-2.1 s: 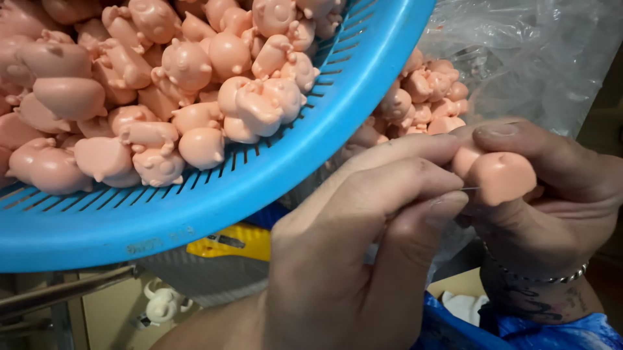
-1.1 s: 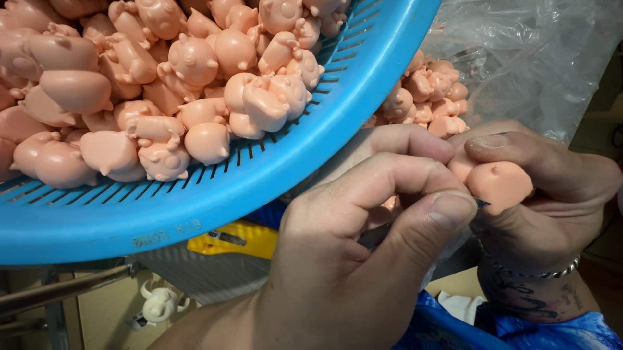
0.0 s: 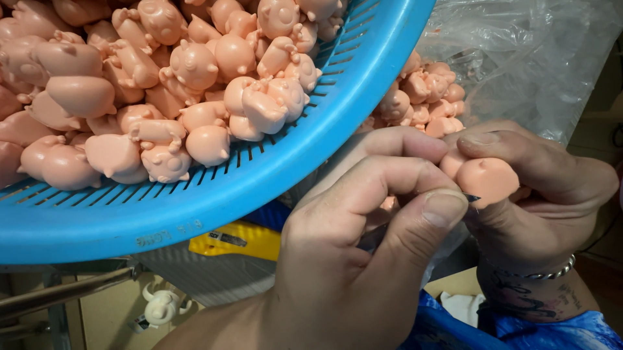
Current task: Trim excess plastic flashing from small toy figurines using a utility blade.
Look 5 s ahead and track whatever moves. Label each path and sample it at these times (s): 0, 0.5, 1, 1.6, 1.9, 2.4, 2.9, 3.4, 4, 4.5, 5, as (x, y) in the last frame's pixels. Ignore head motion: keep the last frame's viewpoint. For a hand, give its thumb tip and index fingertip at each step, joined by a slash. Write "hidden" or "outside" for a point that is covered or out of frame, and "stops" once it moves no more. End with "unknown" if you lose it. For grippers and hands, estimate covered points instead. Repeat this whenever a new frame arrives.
small metal blade: (471, 198) (473, 199) (481, 210) (485, 202) (452, 169) (461, 180) (476, 190) (481, 183) (472, 183) (478, 188) (478, 187)
pink toy figurine: (480, 178) (482, 178) (481, 176) (480, 172) (464, 163) (517, 145) (522, 155) (490, 169) (480, 181) stops
pink toy figurine: (520, 194) (522, 194) (521, 194) (524, 192) (525, 188) (547, 196) (547, 203) (513, 216) hidden hidden hidden
left hand: (456, 208)/(451, 199) (455, 212)/(454, 204) (466, 219)/(462, 206) (467, 212)/(461, 203) (437, 186)/(425, 160) (445, 191)/(446, 167) (457, 199)/(456, 178) (472, 198)/(461, 179) (451, 201)/(455, 179) (459, 205)/(449, 192) (456, 204)/(449, 192)
right hand: (461, 197)/(469, 145) (465, 195)/(471, 144) (468, 194)/(467, 142) (470, 189)/(470, 138) (445, 201)/(463, 143) (550, 137)/(503, 60) (550, 119)/(447, 92) (561, 160)/(483, 129) (488, 215)/(488, 143) (499, 194)/(478, 146) (502, 191)/(479, 145)

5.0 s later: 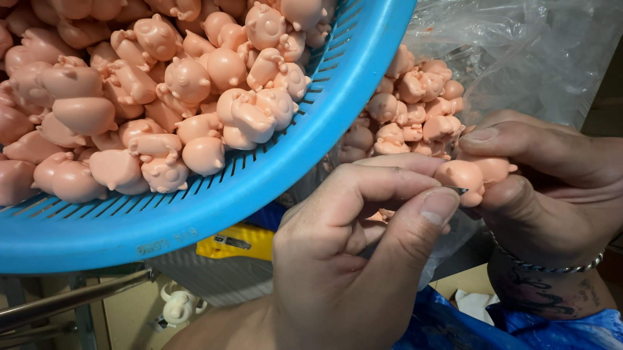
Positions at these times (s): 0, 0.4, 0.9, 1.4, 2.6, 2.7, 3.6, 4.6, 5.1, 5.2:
small metal blade: (460, 191) (471, 203) (467, 199) (465, 195) hidden hidden (433, 220) (447, 183) stops
pink toy figurine: (472, 178) (476, 176) (476, 176) (475, 174) (483, 170) (481, 177) (504, 173) (474, 180) stops
left hand: (439, 208)/(434, 196) (454, 217)/(443, 204) (449, 215)/(439, 202) (448, 213)/(437, 195) (407, 201)/(426, 147) (452, 226)/(439, 145) (398, 216)/(441, 200) (436, 204)/(434, 179) stops
right hand: (497, 191)/(474, 145) (505, 187)/(476, 143) (506, 184)/(476, 143) (507, 184)/(473, 142) (528, 177)/(475, 134) (519, 187)/(487, 137) (553, 172)/(519, 119) (467, 203)/(448, 141) stops

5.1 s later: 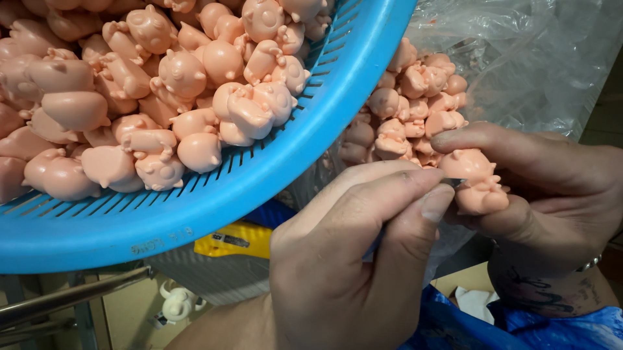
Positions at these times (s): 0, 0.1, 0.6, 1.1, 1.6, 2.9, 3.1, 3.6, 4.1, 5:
small metal blade: (452, 182) (454, 183) (458, 183) (454, 182) (457, 189) (463, 192) (463, 192) (459, 194) (455, 195) (461, 207)
left hand: (440, 207)/(437, 180) (445, 206)/(436, 182) (441, 207)/(440, 180) (440, 207)/(435, 181) (446, 214)/(441, 186) (447, 221)/(446, 190) (449, 218)/(449, 188) (461, 220)/(470, 205) (436, 215)/(447, 208) (437, 223)/(453, 213)
right hand: (470, 203)/(452, 137) (474, 206)/(451, 138) (478, 199)/(452, 133) (475, 206)/(451, 137) (479, 211)/(456, 141) (476, 206)/(456, 138) (476, 206)/(457, 136) (490, 203)/(473, 131) (484, 211)/(479, 135) (489, 207)/(468, 131)

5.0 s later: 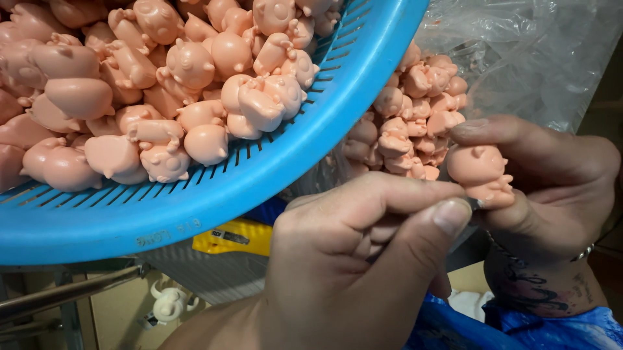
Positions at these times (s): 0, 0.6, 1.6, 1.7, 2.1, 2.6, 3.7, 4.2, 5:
small metal blade: (474, 203) (478, 201) (479, 196) (473, 191) (472, 191) (473, 195) (479, 190) (456, 199) (421, 212)
pink toy figurine: (481, 176) (483, 171) (482, 164) (479, 161) (479, 162) (478, 160) (488, 156) (496, 152) (491, 179)
left hand: (450, 219)/(464, 209) (454, 216)/(468, 208) (463, 214)/(467, 199) (455, 206)/(459, 196) (454, 211)/(462, 197) (461, 218)/(462, 189) (473, 220)/(468, 186) (485, 226)/(472, 153) (471, 227)/(439, 134)
right hand: (492, 205)/(471, 130) (494, 204)/(472, 123) (483, 195)/(463, 119) (500, 195)/(458, 117) (494, 196)/(465, 117) (498, 196)/(462, 117) (510, 205)/(476, 113) (483, 185)/(488, 104) (488, 223)/(513, 140)

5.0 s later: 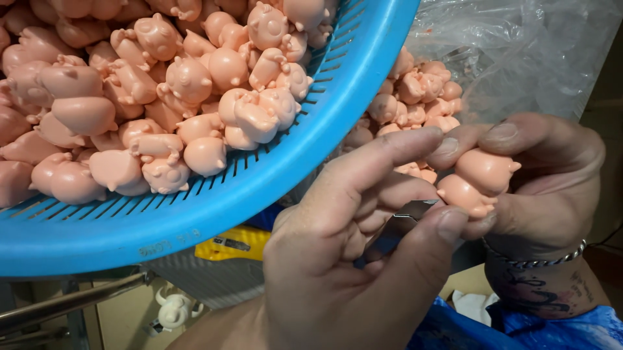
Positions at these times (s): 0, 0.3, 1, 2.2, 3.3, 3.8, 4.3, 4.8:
small metal blade: (409, 214) (404, 212) (458, 179) (466, 185) (460, 182) (461, 183) (467, 188) (467, 185)
pink toy figurine: (477, 182) (483, 186) (484, 165) (476, 165) stops
left hand: (455, 228)/(424, 140) (448, 228)/(409, 132) (444, 204)/(449, 163) (453, 210)/(447, 174) (451, 204)/(445, 173) (447, 206)/(441, 175) (458, 211)/(446, 174) (453, 209)/(448, 174)
right hand: (479, 224)/(501, 143) (482, 222)/(498, 144) (507, 175)/(474, 131) (491, 178)/(460, 143) (485, 176)/(454, 144) (483, 180)/(454, 145) (486, 180)/(453, 146) (488, 183)/(461, 142)

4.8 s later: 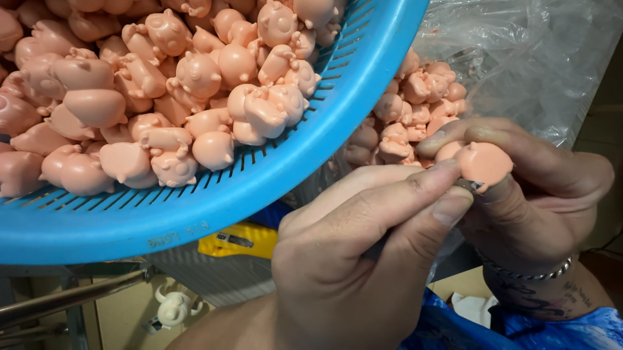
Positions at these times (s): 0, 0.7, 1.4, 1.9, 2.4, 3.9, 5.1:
small metal blade: (470, 185) (454, 177) hidden hidden hidden (451, 173) (410, 172)
pink toy figurine: (477, 164) (487, 182) (479, 191) (482, 178) (478, 180) (493, 181) (491, 210)
left hand: (456, 209)/(451, 174) (442, 199)/(444, 168) (465, 209)/(466, 183) (463, 215)/(475, 183) (488, 213)/(480, 179) (426, 189)/(438, 161) (455, 200)/(412, 137)
right hand: (490, 184)/(464, 143) (541, 180)/(473, 139) (527, 199)/(489, 166) (542, 172)/(485, 155) (530, 179)/(479, 162) (561, 183)/(505, 152) (570, 205)/(462, 164)

